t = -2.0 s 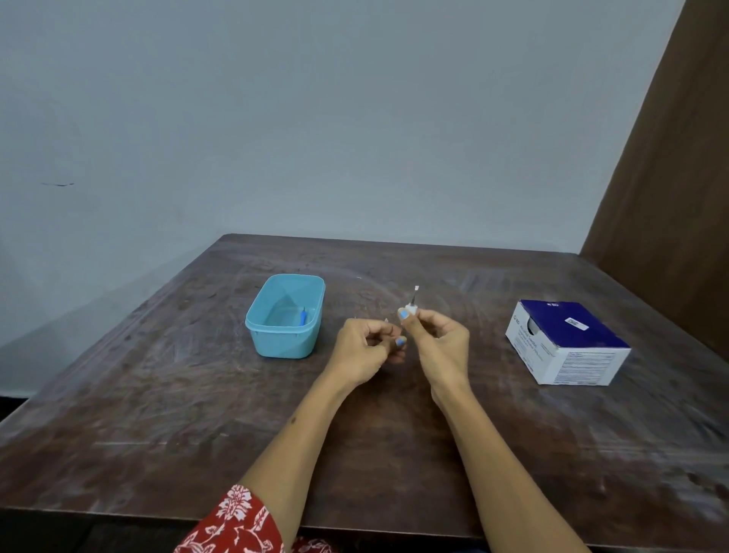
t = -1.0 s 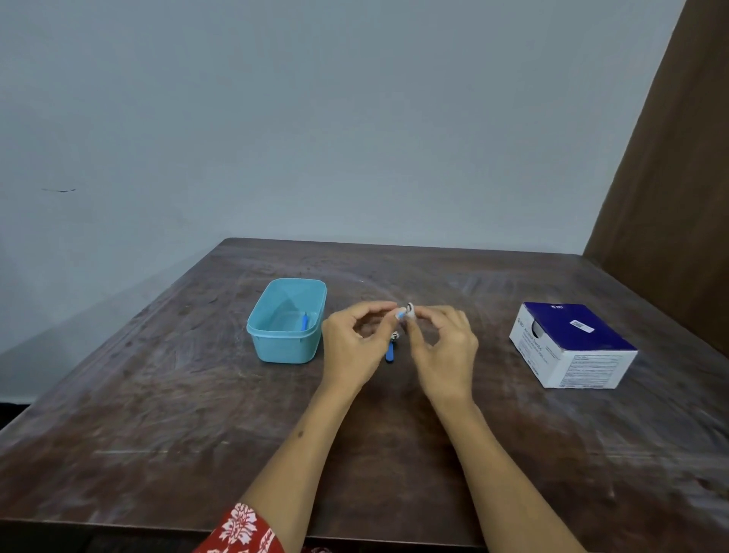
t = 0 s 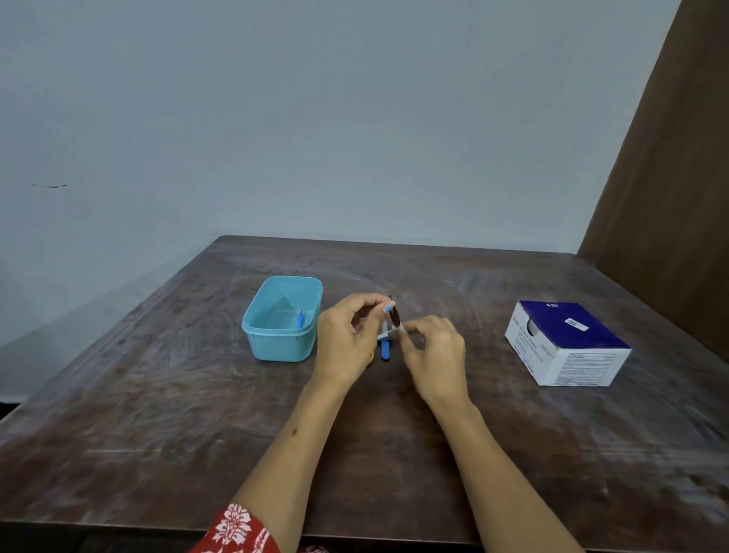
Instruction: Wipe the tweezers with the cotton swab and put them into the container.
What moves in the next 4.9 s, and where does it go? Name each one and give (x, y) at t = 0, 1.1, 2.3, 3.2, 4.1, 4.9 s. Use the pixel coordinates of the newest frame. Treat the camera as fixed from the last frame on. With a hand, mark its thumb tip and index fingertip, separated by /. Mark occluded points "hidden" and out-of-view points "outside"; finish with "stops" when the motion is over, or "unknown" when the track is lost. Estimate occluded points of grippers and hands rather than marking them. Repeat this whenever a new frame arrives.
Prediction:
metal tweezers: (393, 312) (391, 318) (390, 317) (412, 310) (412, 320) (414, 331)
white cotton swab: (399, 328) (395, 336) (394, 335) (405, 313) (417, 306) (432, 304)
left hand: (387, 303)/(389, 298) (380, 309)/(389, 303) (378, 307)/(384, 305) (390, 338)/(396, 311) (400, 349)/(404, 341) (401, 353)/(408, 350)
right hand: (398, 333)/(396, 327) (397, 337)/(397, 333) (391, 339)/(391, 336) (403, 316)/(404, 314) (412, 306)/(413, 307) (422, 301)/(425, 305)

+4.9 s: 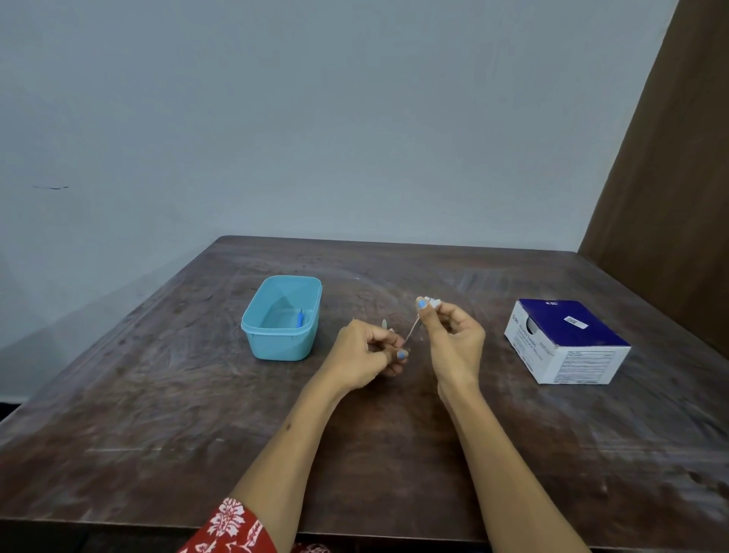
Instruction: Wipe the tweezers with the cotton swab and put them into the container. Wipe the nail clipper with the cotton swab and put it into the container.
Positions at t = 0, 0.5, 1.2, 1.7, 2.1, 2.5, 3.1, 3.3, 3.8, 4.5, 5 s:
metal tweezers: (412, 330) (414, 330) (321, 266) (308, 287) (298, 303) (289, 318) stops
white cotton swab: (431, 302) (432, 303) (447, 310) (435, 314) (435, 315) (431, 317) (426, 315) (418, 305) (385, 298) (383, 310) (388, 306)
silver nail clipper: (383, 335) (383, 335) (383, 335) (383, 335) (383, 335) (383, 335) (387, 317) (387, 301) (382, 301) (384, 302) (387, 305)
left hand: (399, 352)/(406, 348) (401, 355)/(407, 349) (301, 295)/(311, 298) (286, 313)/(273, 300) (281, 303)/(277, 292) (377, 338)/(377, 332) (376, 326)/(380, 319) (379, 313)/(380, 295) (381, 319)/(381, 300) (380, 323)/(381, 303) (385, 326)/(385, 305)
right hand: (420, 300)/(423, 303) (421, 300)/(423, 303) (436, 307)/(447, 307) (427, 309)/(435, 311) (422, 309)/(442, 314) (426, 314)/(430, 313) (427, 317)/(427, 311) (423, 307)/(420, 300) (389, 310)/(386, 298) (386, 309)/(388, 303) (391, 306)/(392, 299)

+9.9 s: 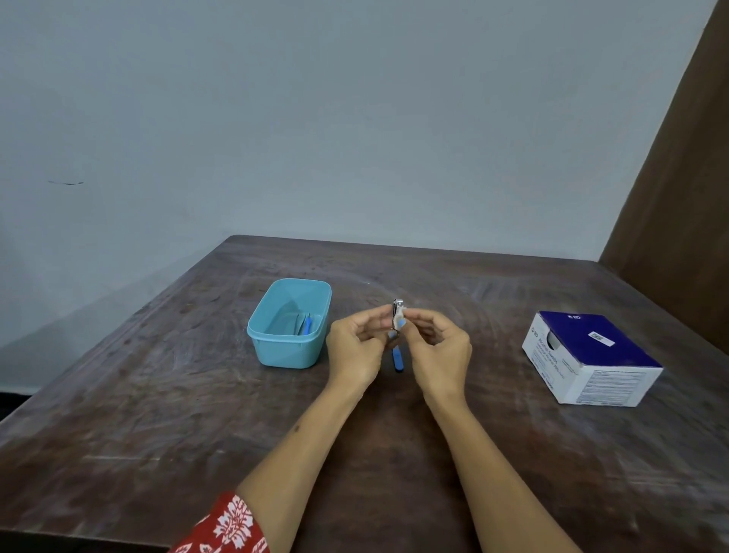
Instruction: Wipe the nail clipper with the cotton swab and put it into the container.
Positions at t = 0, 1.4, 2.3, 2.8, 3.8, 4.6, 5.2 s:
silver nail clipper: (396, 314) (389, 316) (385, 313) (381, 309) (389, 312) (384, 307) (402, 323)
left hand: (388, 332)/(392, 307) (386, 322)/(395, 317) (378, 316)/(386, 312) (378, 312)/(387, 309) (390, 317)/(399, 306) (385, 309)/(383, 299) (401, 334)/(402, 311)
right hand: (403, 319)/(403, 309) (400, 326)/(396, 313) (392, 336)/(387, 327) (398, 327)/(393, 311) (400, 325)/(397, 310) (404, 326)/(405, 320) (410, 317)/(408, 304)

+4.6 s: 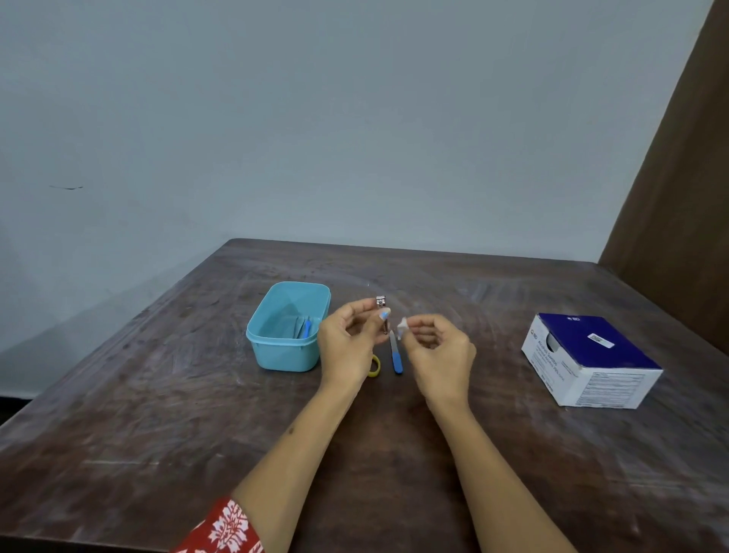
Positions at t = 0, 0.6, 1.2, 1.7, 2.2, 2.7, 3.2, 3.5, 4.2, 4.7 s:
white cotton swab: (402, 326) (403, 316) (402, 318) (399, 319) (405, 319) (409, 316) (398, 319) (412, 312) (387, 342) (393, 325)
silver nail clipper: (383, 310) (401, 326) (399, 324) (396, 330) (398, 331) (403, 330) (399, 331) (395, 323) (385, 315) (382, 308)
left hand: (384, 312)/(381, 302) (400, 337)/(401, 314) (398, 333)/(398, 312) (391, 333)/(395, 312) (397, 336)/(400, 315) (402, 338)/(402, 321) (403, 343)/(402, 321) (397, 339)/(391, 318) (387, 319)/(384, 310) (381, 312)/(377, 307)
right hand: (403, 329)/(404, 323) (409, 320)/(407, 307) (407, 319)/(407, 306) (399, 324)/(403, 305) (399, 325)/(407, 313) (405, 317)/(409, 313) (413, 325)/(403, 309) (425, 321)/(418, 309) (389, 346)/(388, 340) (396, 334)/(395, 325)

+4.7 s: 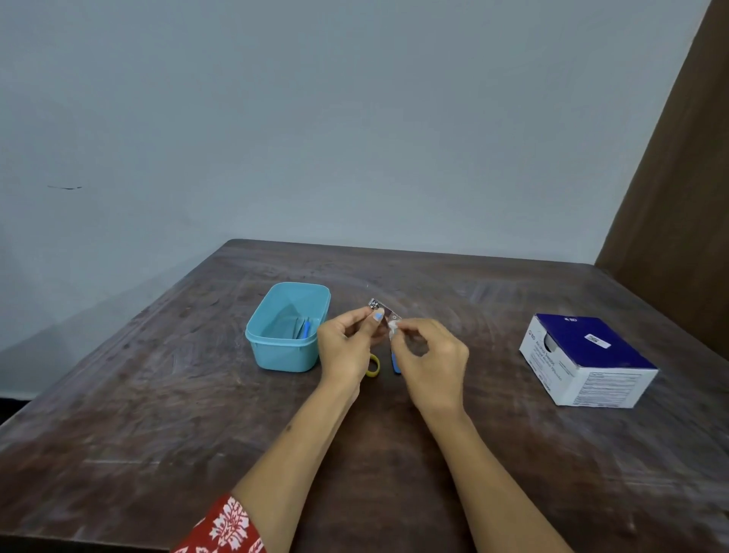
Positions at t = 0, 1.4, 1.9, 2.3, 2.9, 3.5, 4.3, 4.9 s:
white cotton swab: (393, 326) (388, 334) (402, 313) (401, 316) (405, 321) (417, 316) (406, 320) (413, 317)
silver nail clipper: (382, 309) (386, 313) (401, 325) (399, 326) (402, 329) (406, 330) stops
left hand: (381, 313)/(377, 308) (386, 318)/(383, 307) (398, 328)/(400, 312) (395, 330)/(401, 315) (395, 335)/(403, 320) (402, 334)/(405, 323) stops
right hand: (396, 335)/(395, 325) (391, 340)/(390, 332) (410, 318)/(406, 306) (409, 321)/(405, 311) (413, 323)/(403, 320) (425, 318)/(417, 315) (416, 322)/(407, 317) (419, 319)/(414, 316)

